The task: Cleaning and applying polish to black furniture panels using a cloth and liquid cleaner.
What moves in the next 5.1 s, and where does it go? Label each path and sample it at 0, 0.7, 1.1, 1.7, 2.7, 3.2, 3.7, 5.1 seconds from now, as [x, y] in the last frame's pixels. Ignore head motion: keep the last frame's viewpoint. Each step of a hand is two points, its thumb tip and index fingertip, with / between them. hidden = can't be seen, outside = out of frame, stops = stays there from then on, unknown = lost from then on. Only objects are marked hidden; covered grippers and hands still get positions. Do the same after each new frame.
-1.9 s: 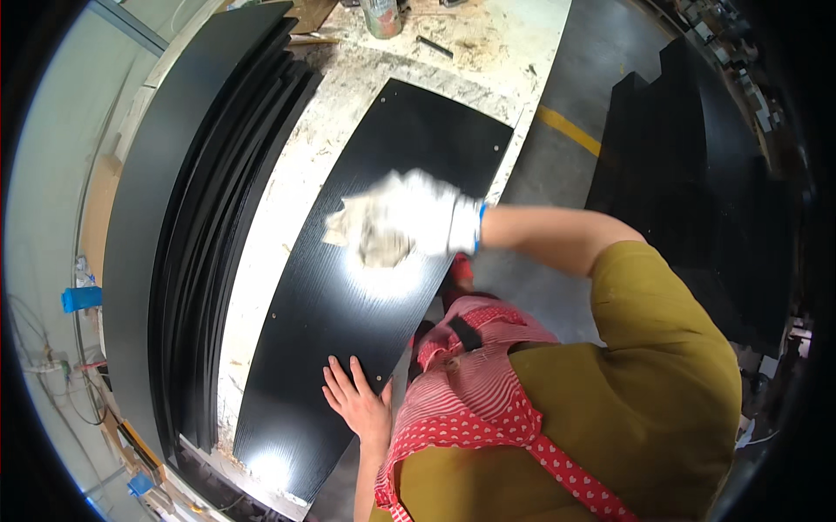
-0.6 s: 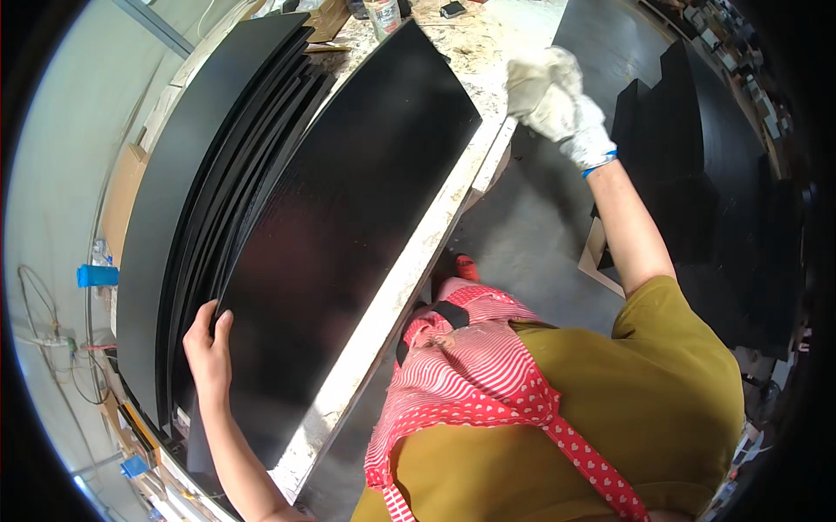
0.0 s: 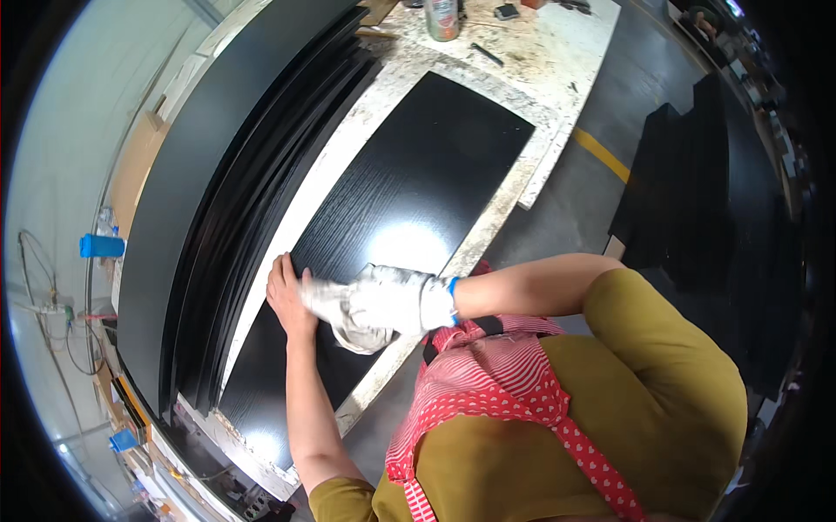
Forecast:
off-white cleaning cloth: [350, 315] [429, 63] [450, 73] [448, 75] [464, 81] [516, 110] [550, 116] [461, 168]
left hand: [306, 271]/[284, 252] [309, 282]/[287, 262] [308, 281]/[288, 259] [418, 152]/[400, 124] [418, 155]/[399, 127] [415, 149]/[396, 123] [411, 148]/[393, 122] [313, 267]/[291, 244]
right hand: [372, 304]/[364, 293] [431, 84]/[426, 81] [453, 85]/[446, 80] [464, 81]/[456, 68] [464, 79]/[455, 74] [524, 111]/[510, 92] [554, 120]/[544, 107] [474, 157]/[463, 148]

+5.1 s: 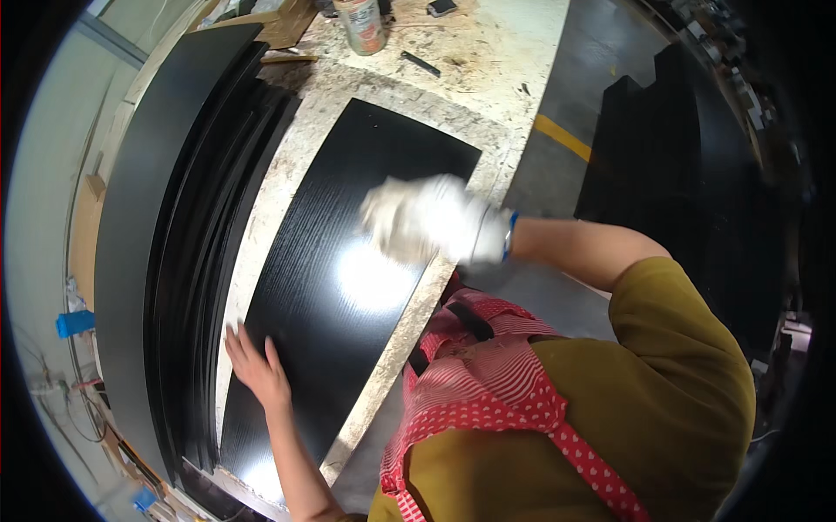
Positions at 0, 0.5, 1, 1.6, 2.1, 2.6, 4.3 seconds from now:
off-white cleaning cloth: [396, 219] [286, 299] [277, 336] [321, 420] [312, 442] [317, 409] [245, 475]
left hand: [269, 339]/[242, 321] [277, 383]/[253, 367] [278, 380]/[254, 365] [271, 384]/[248, 370] [263, 465]/[244, 456] [266, 464]/[246, 457] [302, 492]/[287, 486]
right hand: [408, 204]/[394, 195] [302, 290]/[295, 278] [298, 323]/[293, 315] [328, 400]/[304, 393] [339, 441]/[340, 437] [334, 411]/[331, 405] [257, 468]/[249, 467]

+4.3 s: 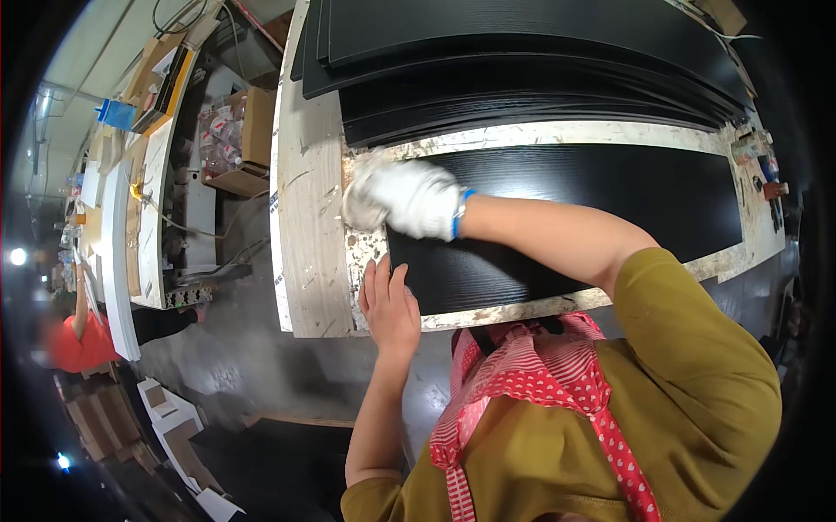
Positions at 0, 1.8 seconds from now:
off-white cleaning cloth: [366, 196] [377, 290]
left hand: [402, 290]/[399, 265] [491, 317]/[485, 290]
right hand: [404, 209]/[389, 195] [395, 292]/[378, 293]

